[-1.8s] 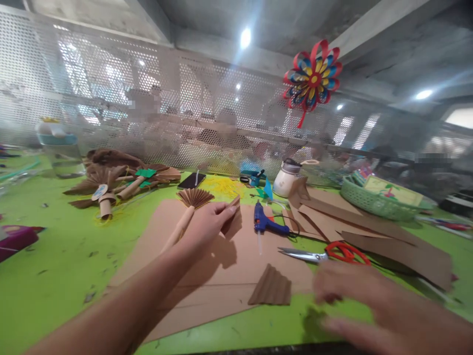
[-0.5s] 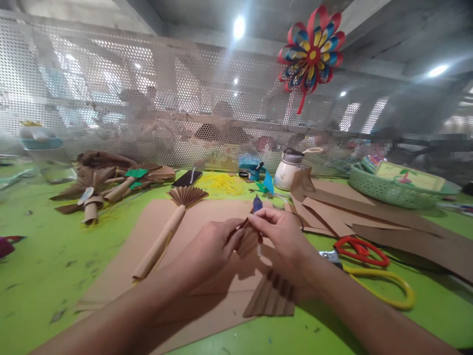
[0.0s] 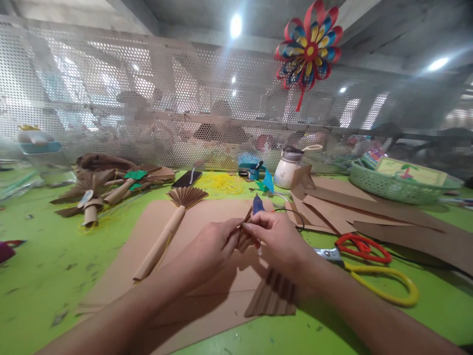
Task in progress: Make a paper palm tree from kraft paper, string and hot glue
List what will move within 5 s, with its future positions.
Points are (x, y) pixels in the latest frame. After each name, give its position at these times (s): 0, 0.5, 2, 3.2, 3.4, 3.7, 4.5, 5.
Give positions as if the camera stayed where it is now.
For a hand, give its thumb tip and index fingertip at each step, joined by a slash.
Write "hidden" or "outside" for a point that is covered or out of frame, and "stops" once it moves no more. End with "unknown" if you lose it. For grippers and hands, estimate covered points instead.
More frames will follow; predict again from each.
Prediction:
small pleated kraft paper leaf: (246, 229) (242, 223) (256, 210) (247, 233) (247, 234) (247, 237) (250, 231) (261, 212)
left hand: (241, 232)/(245, 241) (240, 232)/(248, 238) (249, 226)/(249, 241) (245, 224)/(240, 239) (246, 223)/(241, 240) (243, 224)/(240, 242) (239, 229)/(240, 246) (226, 225)/(227, 224)
right hand: (241, 225)/(246, 235) (242, 229)/(248, 237) (248, 218)/(254, 223) (249, 235)/(239, 235) (252, 237)/(238, 233) (249, 238)/(236, 233) (247, 234)/(238, 231) (255, 222)/(255, 229)

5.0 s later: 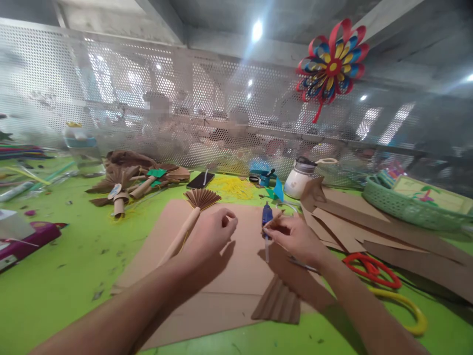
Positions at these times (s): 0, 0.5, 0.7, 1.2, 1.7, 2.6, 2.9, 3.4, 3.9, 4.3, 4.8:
small pleated kraft paper leaf: (273, 222) (252, 250) (252, 250) hidden hidden hidden hidden hidden hidden hidden hidden
small pleated kraft paper leaf: (278, 302) (278, 302) (278, 302) (263, 277) (259, 250) (264, 246) (260, 242) stops
left hand: (239, 229)/(239, 228) (247, 248)/(251, 256) (249, 250)/(254, 258) (257, 248)/(260, 257) (256, 241)/(256, 250) (256, 240)/(259, 249) (252, 237)/(256, 245) (261, 244)/(264, 246) (254, 240)/(256, 250) (255, 242)/(257, 253) (260, 244)/(258, 258)
right hand: (266, 230)/(266, 236) (272, 245)/(269, 248) (286, 272)/(277, 277) (282, 263)/(275, 276) (273, 244)/(267, 250) (269, 238)/(265, 242) (270, 247)/(263, 229) (269, 237)/(267, 228) (268, 240)/(264, 230) (267, 242)/(263, 238) (266, 239)/(265, 240)

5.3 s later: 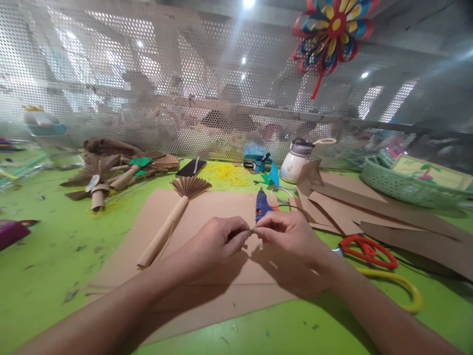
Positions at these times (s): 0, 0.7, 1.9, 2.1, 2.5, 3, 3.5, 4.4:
small pleated kraft paper leaf: (251, 232) (251, 230) (253, 211) (254, 213) (252, 210) (254, 208) (249, 208) (263, 217)
left hand: (249, 235)/(251, 243) (240, 234)/(247, 239) (252, 226)/(253, 243) (253, 230)/(251, 245) (251, 230)/(250, 246) (251, 227)/(250, 236) (246, 223)/(245, 230) (252, 233)/(255, 236)
right hand: (255, 232)/(256, 237) (254, 233)/(254, 237) (255, 233)/(254, 248) (253, 235)/(253, 250) (251, 233)/(251, 245) (249, 232)/(247, 241) (251, 231)/(249, 240) (262, 217)/(255, 215)

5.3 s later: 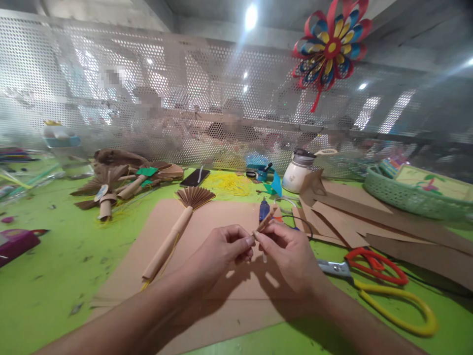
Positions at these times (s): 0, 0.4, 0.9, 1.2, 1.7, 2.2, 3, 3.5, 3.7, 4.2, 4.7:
small pleated kraft paper leaf: (264, 222) (256, 236) (251, 242) (245, 243) (250, 225) (239, 236) (265, 218) (246, 232) (233, 241) (226, 251) (226, 251)
kraft paper trunk with pleated fan and yellow string: (182, 222) (182, 222) (182, 222) (182, 222) (182, 222) (182, 222) (182, 222) (182, 222) (183, 225) (203, 195) (211, 200)
left hand: (259, 240)/(253, 253) (249, 248)/(248, 253) (250, 251)/(246, 255) (246, 245)/(247, 249) (250, 245)/(252, 249) (251, 249)/(249, 252) (254, 233)/(253, 246) (182, 214)/(163, 226) (188, 227)/(175, 238) (215, 199)/(210, 203) unknown
right hand: (258, 235)/(255, 244) (256, 244)/(252, 254) (253, 249)/(248, 261) (251, 251)/(239, 244) (256, 244)/(248, 248) (250, 254)/(238, 249) (258, 234)/(260, 245) (250, 247)/(252, 259) (240, 257)/(243, 268) (276, 213)/(273, 219) (280, 232)/(270, 224)

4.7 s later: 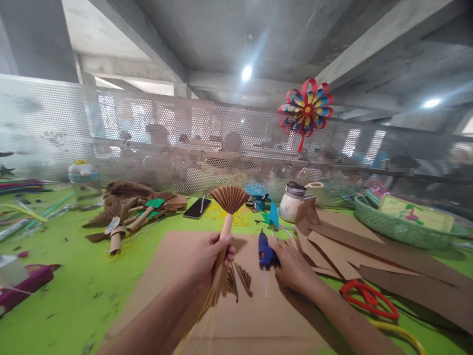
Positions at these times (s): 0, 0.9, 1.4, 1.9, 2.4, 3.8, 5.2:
kraft paper trunk with pleated fan and yellow string: (220, 233) (230, 239) (237, 240) (239, 241) stops
blue hot glue gun: (266, 252) (276, 244) (280, 240) (279, 240) (278, 241) (278, 242) (285, 237)
right hand: (282, 265)/(272, 255) (281, 252)/(270, 263) (285, 250)/(274, 263) (284, 249)/(276, 266) (283, 248)/(279, 269) (282, 250)/(277, 268) (291, 241)/(282, 254)

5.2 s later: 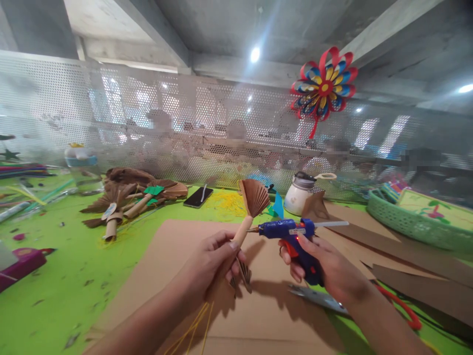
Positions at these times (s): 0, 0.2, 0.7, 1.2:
kraft paper trunk with pleated fan and yellow string: (239, 237) (239, 236) (241, 237) (270, 264)
blue hot glue gun: (290, 234) (286, 234) (319, 233) (321, 249)
left hand: (242, 243)/(244, 241) (238, 244)/(241, 244) (244, 244)/(247, 253) (275, 276)/(283, 273)
right hand: (296, 237)/(285, 251) (294, 238)/(281, 249) (303, 246)/(301, 248) (283, 257)/(282, 249)

